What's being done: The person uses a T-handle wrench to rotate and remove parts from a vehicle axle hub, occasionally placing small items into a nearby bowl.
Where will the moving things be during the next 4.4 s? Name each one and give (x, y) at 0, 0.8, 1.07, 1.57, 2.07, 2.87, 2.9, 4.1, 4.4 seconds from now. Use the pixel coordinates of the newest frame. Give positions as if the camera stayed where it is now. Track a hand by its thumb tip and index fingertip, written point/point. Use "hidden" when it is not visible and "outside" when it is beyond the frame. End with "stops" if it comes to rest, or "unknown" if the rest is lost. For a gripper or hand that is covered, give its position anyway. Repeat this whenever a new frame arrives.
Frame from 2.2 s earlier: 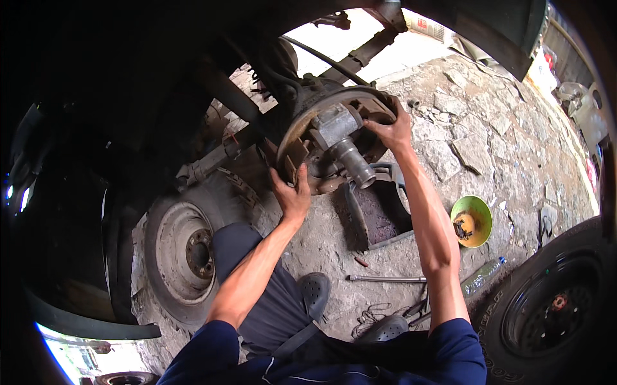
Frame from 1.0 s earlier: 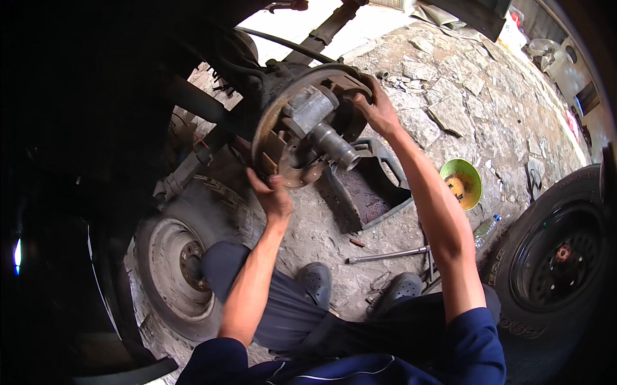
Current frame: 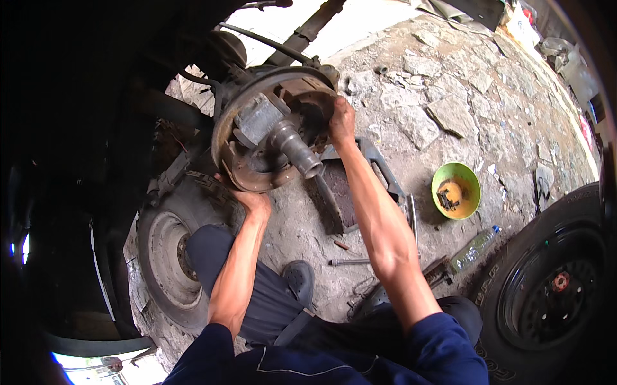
steel T-handle socket wrench: (364, 262) (364, 262) (364, 262) (364, 262) (364, 262) (388, 260) (388, 261) (382, 265) (372, 261)
left hand: (217, 177)/(230, 152) (210, 150)/(233, 156) (213, 144)/(229, 138) (207, 134)/(217, 125) (212, 129)/(223, 127) (278, 210)/(251, 200) (289, 217)/(266, 206) (340, 258)/(335, 240) (339, 254)/(331, 240)
right hand: (341, 100)/(334, 112) (300, 81)/(312, 66) (304, 79)/(318, 64) (300, 71)/(307, 64) (304, 76)/(318, 62) (401, 256)/(401, 240) (401, 263)/(401, 245) (410, 268)/(414, 264) (392, 267)/(393, 260)

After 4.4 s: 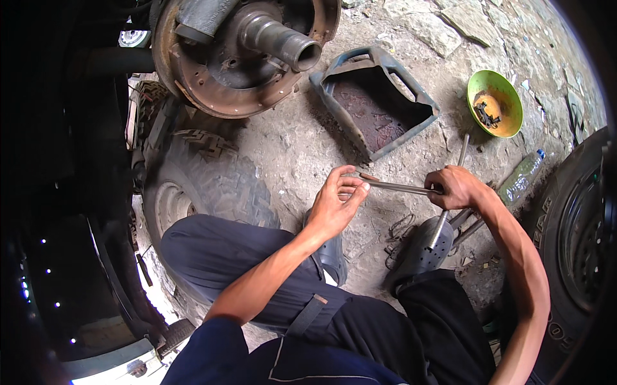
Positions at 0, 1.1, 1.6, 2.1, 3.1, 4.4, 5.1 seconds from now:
steel T-handle socket wrench: (415, 190) (270, 185) (228, 262) (321, 274) (390, 170) (360, 204) (250, 302)
left hand: (366, 188)/(353, 172) (351, 103)/(356, 102) (324, 89)/(336, 82) (300, 71)/(317, 59) (392, 201)/(394, 206) (413, 168)/(403, 178) (511, 139)/(497, 88)
right hand: (435, 199)/(435, 190) (477, 178)/(433, 125) (442, 160)/(401, 121) (434, 146)/(383, 111) (422, 126)/(378, 107) (474, 46)/(485, 105) (322, 257)/(351, 238)

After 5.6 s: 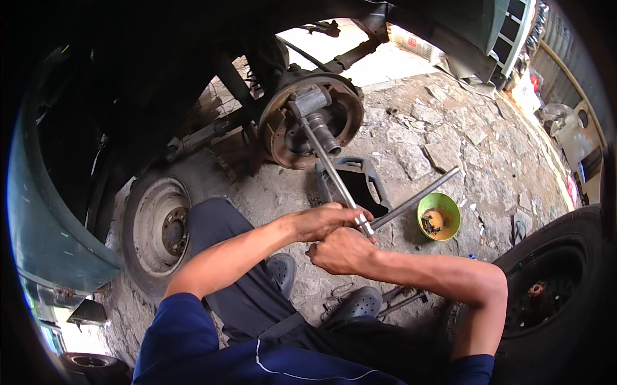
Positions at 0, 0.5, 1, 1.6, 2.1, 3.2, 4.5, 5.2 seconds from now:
steel T-handle socket wrench: (344, 192) (349, 186) (355, 185) (342, 182) (344, 190) (344, 181) (367, 176) (361, 178)
left hand: (359, 211)/(372, 225) (381, 214)/(377, 216) (382, 216)/(398, 205) (381, 196)/(395, 206) (373, 207)/(378, 222) (376, 180)/(373, 195) (397, 164)/(392, 176) (388, 176)/(386, 186)
right hand: (325, 258)/(328, 255) (342, 256)/(342, 241) (342, 274)/(336, 250) (442, 128)/(412, 140) (271, 286)/(283, 266) (503, 143)/(468, 132) (400, 179)/(409, 159) (481, 148)/(457, 157)

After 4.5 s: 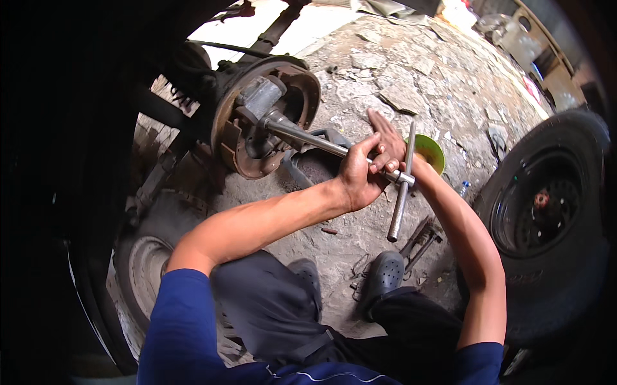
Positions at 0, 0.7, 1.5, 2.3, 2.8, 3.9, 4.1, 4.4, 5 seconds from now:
steel T-handle socket wrench: (352, 156) (344, 159) (355, 194) (337, 200) (336, 181) (341, 167) (337, 164) (323, 171) (347, 179)
left hand: (378, 132)/(380, 148) (370, 145)/(374, 158) (370, 178)/(385, 204) (353, 186)/(375, 203) (347, 167)/(359, 175) (339, 149)/(348, 158) (335, 147)/(347, 155) (339, 159)/(368, 185) (399, 214)/(382, 221)
right hand: (378, 140)/(378, 116) (461, 90)/(438, 104) (323, 298)/(348, 296) (364, 227)/(378, 197) (373, 197)/(356, 196) (378, 174)/(365, 173) (368, 178)/(354, 173) (359, 203)/(351, 178) (398, 193)/(415, 139)

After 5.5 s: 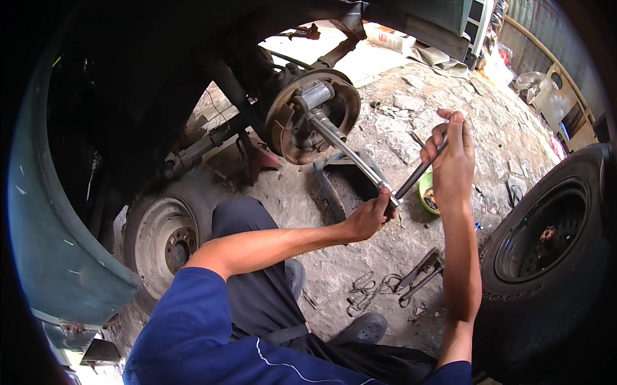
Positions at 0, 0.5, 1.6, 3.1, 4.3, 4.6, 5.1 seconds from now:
steel T-handle socket wrench: (365, 168) (362, 175) (365, 167) (346, 178) (364, 187) (373, 193) (373, 186)
left hand: (387, 190)/(396, 216) (388, 176)/(402, 204) (384, 153)/(397, 178) (362, 172)/(358, 191) (383, 184)/(383, 205) (392, 184)/(391, 208) (380, 169)/(381, 193)
right hand: (455, 118)/(436, 119) (309, 265)/(321, 260) (396, 175)/(413, 156) (403, 196)/(385, 201) (331, 273)/(353, 276) (410, 216)/(402, 224) (407, 197)/(390, 197)

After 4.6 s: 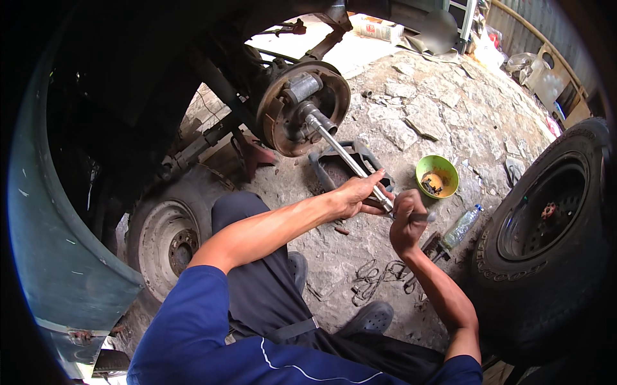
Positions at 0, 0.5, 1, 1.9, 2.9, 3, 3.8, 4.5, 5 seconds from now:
steel T-handle socket wrench: (365, 177) (364, 171) (357, 158) (351, 154) (353, 152) (353, 150) (362, 147) (360, 164) (353, 161)
left hand: (384, 168)/(385, 192) (370, 153)/(374, 177) (326, 121)/(336, 125) (313, 109)/(322, 117) (308, 108)/(315, 116) (304, 108)/(313, 115) (390, 150)/(412, 158) (399, 173)/(411, 169) (392, 161)/(398, 189)
right hand: (403, 197)/(397, 206) (399, 178)/(383, 181) (378, 166)/(367, 164) (376, 182)/(356, 160) (374, 159)/(363, 156) (369, 155)/(359, 151) (399, 176)/(392, 148) (444, 129)/(435, 127) (464, 110)/(448, 110)

